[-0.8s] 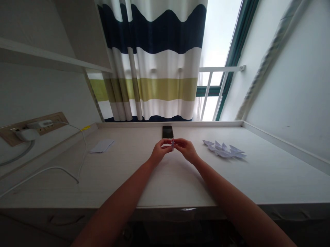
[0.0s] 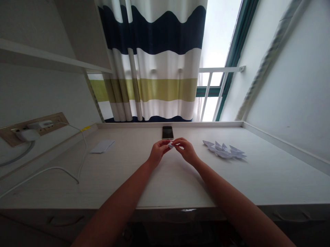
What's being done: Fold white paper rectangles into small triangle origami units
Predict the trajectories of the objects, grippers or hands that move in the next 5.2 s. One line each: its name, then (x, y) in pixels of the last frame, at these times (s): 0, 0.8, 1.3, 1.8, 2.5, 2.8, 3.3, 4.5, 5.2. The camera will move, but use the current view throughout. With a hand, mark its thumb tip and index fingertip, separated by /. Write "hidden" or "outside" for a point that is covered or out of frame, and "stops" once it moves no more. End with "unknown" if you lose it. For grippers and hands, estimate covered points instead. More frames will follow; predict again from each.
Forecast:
left hand: (170, 145)/(171, 142) (174, 148)/(172, 144) (175, 150)/(173, 148) (174, 148)/(172, 148) (169, 142)/(169, 143) (167, 140)/(166, 142) (172, 146)/(169, 143) stops
right hand: (174, 146)/(171, 145) (173, 145)/(174, 145) (173, 145)/(173, 146) (173, 146)/(172, 147) (174, 144)/(175, 144) (176, 142)/(178, 142) (176, 142)/(178, 142) (172, 147)/(172, 145) (173, 145)/(174, 145)

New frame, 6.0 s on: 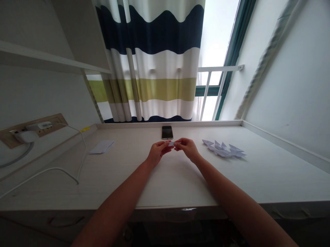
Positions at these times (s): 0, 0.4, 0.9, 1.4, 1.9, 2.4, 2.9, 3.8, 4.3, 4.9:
left hand: (169, 143)/(170, 142) (169, 144)/(169, 142) (169, 143)/(166, 141) (170, 144)/(170, 141) (172, 146)/(172, 141) (172, 145)/(174, 141) (172, 145)/(174, 140) (172, 149)/(173, 143) (171, 144)/(172, 143) (169, 144)/(168, 144)

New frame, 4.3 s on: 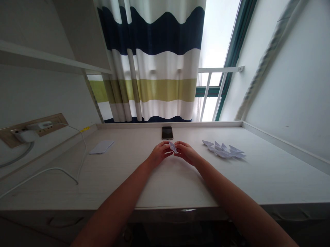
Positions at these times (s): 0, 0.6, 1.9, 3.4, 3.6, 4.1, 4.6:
folded white paper boat: (173, 147) (171, 145) (215, 153) stops
white paper rectangle: (102, 147) (102, 147) (102, 147) (104, 145) (105, 146) (106, 146) (97, 138)
left hand: (171, 145)/(172, 143) (169, 144)/(168, 144) (204, 150)/(206, 151) (104, 150)/(104, 150) (104, 149)/(104, 150) (100, 149)/(100, 150) (94, 146)/(95, 146)
right hand: (175, 145)/(175, 146) (174, 145)/(175, 144) (221, 152)/(221, 151) (138, 140)/(130, 148) (139, 140)/(131, 147) stops

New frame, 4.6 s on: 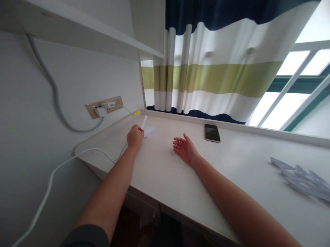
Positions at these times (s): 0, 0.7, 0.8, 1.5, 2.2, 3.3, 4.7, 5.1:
white paper rectangle: (144, 123) (214, 136) (226, 141) (231, 151) (234, 157) (233, 155) (230, 153) (228, 152)
left hand: (140, 130)/(140, 130) (203, 141)/(200, 138) (217, 146)/(212, 144) (226, 148)/(221, 145) (224, 146)/(225, 149) (229, 154)/(226, 154) (224, 152)/(220, 154) (224, 150)/(220, 153)
right hand: (183, 134)/(176, 139) (217, 138)/(213, 139) (229, 143)/(225, 143) (234, 154)/(232, 150) (240, 152)/(235, 153) (233, 154)/(233, 155) (231, 155)/(233, 156) (230, 156)/(232, 158)

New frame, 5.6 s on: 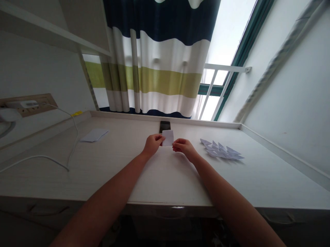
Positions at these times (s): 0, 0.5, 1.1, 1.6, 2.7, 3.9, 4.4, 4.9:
white paper rectangle: (168, 138) (170, 142) (171, 144) (171, 144) (171, 143) (169, 146) stops
left hand: (165, 138)/(164, 142) (169, 141)/(167, 144) (169, 143)/(168, 145) (169, 143)/(168, 146) (169, 141)/(172, 138) (172, 143)/(171, 144) stops
right hand: (171, 144)/(174, 145) (174, 141)/(176, 142) (176, 138)/(177, 138) (177, 137)/(178, 138) (176, 141)/(175, 139) (171, 144)/(171, 141) (172, 142)/(172, 144) (171, 142)/(172, 144)

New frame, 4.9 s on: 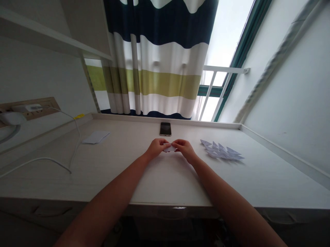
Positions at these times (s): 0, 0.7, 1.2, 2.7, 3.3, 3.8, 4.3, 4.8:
left hand: (172, 145)/(170, 146) (172, 144)/(171, 147) (171, 142)/(171, 146) (174, 145)/(171, 146) (168, 143)/(171, 138) (170, 144)/(167, 139) (168, 145)/(168, 146) (167, 145)/(167, 148)

